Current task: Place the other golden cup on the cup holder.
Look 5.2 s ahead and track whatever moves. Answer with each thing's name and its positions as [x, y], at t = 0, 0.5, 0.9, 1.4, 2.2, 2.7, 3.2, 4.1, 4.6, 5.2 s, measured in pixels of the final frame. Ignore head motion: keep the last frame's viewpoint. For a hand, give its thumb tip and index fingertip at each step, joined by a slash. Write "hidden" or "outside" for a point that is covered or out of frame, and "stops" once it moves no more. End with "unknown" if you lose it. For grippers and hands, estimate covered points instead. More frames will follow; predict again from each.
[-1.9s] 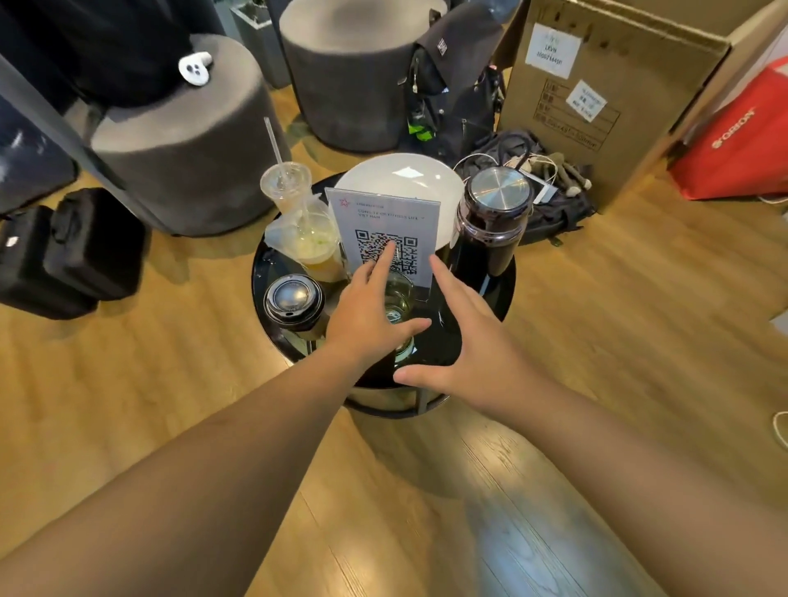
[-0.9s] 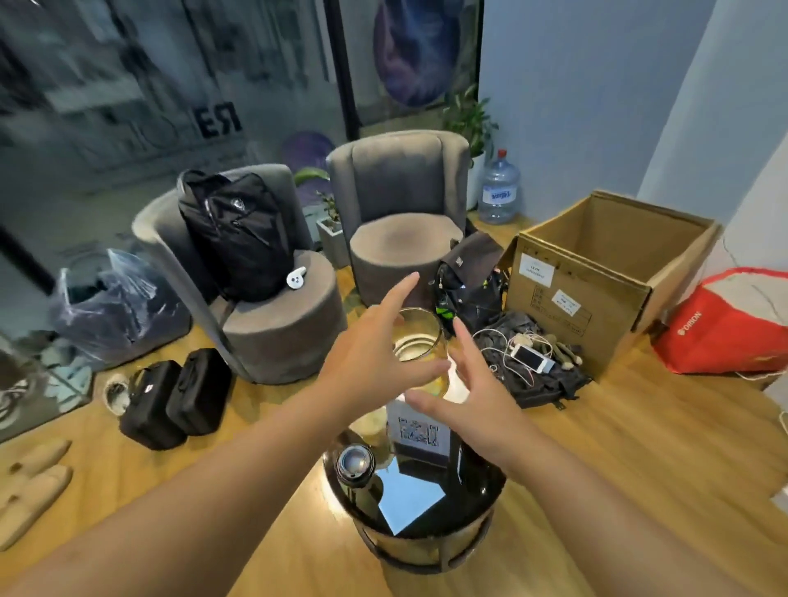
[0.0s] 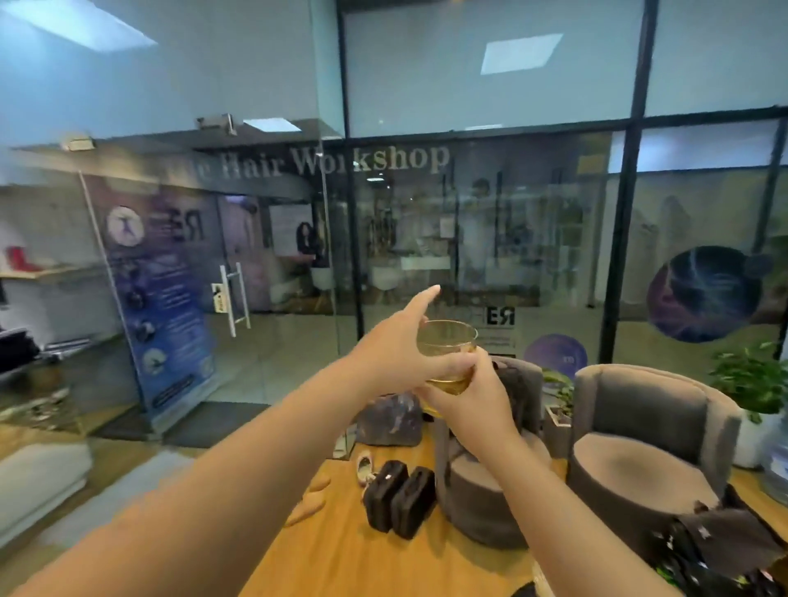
pale golden glass cup: [447, 354] outside hidden hidden hidden hidden hidden hidden hidden hidden
left hand: [479, 357]/[442, 284] outside unknown
right hand: [411, 383]/[446, 354] outside unknown

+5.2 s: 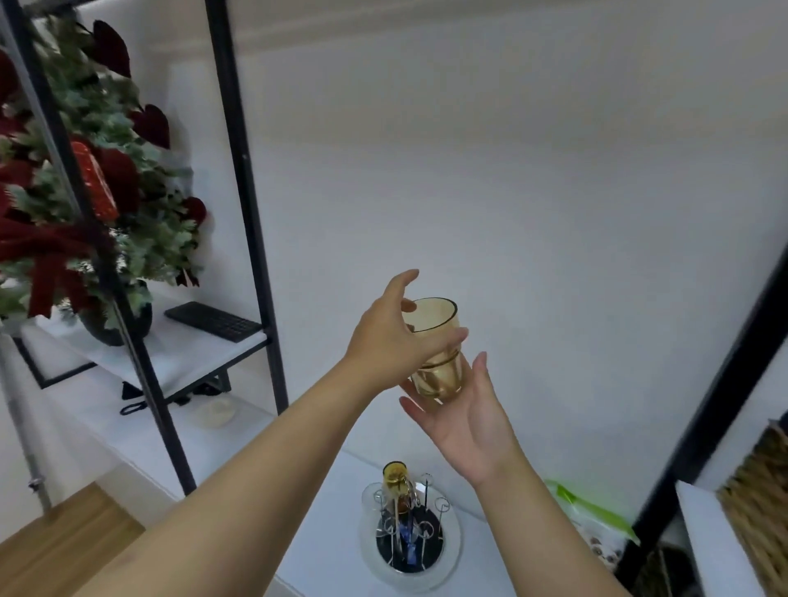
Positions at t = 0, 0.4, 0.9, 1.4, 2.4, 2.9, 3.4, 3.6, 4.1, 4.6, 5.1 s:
pale golden glass cup: [433, 348] [417, 347] [449, 414] [423, 482] [391, 524] [382, 530] [385, 536] [386, 536] [384, 536] [395, 540] [415, 543]
dark amber glass cup: [396, 482] [396, 482] [396, 482] [396, 482] [396, 482] [396, 482] [396, 482] [396, 482] [396, 482] [396, 482] [381, 499]
clear plastic cup: [377, 507] [377, 507] [377, 507] [377, 507] [372, 505] [369, 504] [363, 508] [361, 508] [358, 509] [369, 542] [369, 542]
left hand: [469, 329]/[420, 267] [427, 339]/[417, 273] [373, 396]/[379, 372] [381, 463]/[388, 438] [381, 504]/[383, 481] [382, 503]/[383, 477] [378, 506]/[379, 481] [377, 505]/[379, 480] [377, 505]/[380, 481] [373, 472]/[382, 462] [373, 515]/[387, 480]
right hand: [468, 348]/[430, 345] [450, 358]/[417, 349] [474, 425]/[458, 413] [438, 485]/[432, 478] [383, 516]/[414, 488] [375, 524]/[399, 493] [380, 530]/[405, 497] [378, 529]/[399, 505] [371, 531]/[398, 506] [387, 539]/[405, 515] [411, 549]/[428, 510]

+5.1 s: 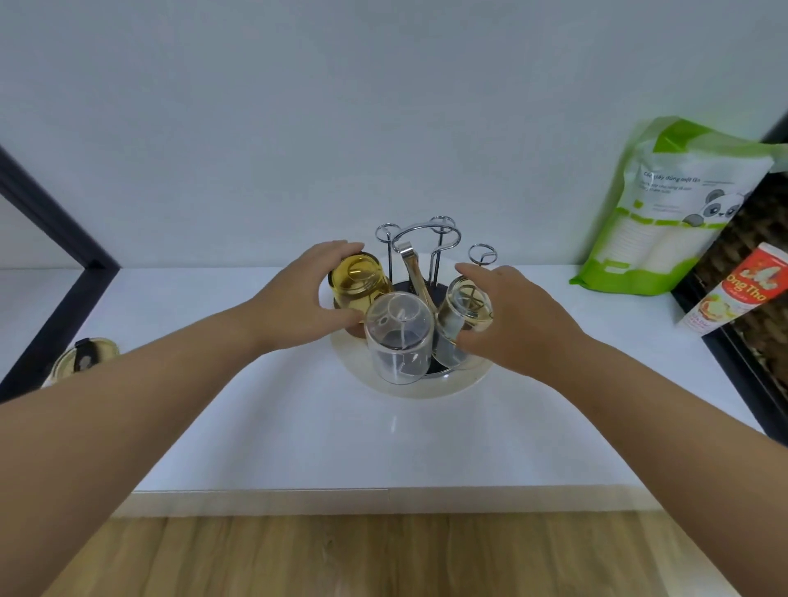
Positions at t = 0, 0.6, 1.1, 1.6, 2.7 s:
pale golden glass cup: [462, 318] [468, 315] [472, 309] stops
dark amber glass cup: [359, 288] [360, 302] [366, 309] stops
right hand: [459, 330]/[459, 261] [468, 319]/[466, 264] [477, 317]/[469, 263] [478, 318]/[470, 261] [451, 341]/[458, 268]

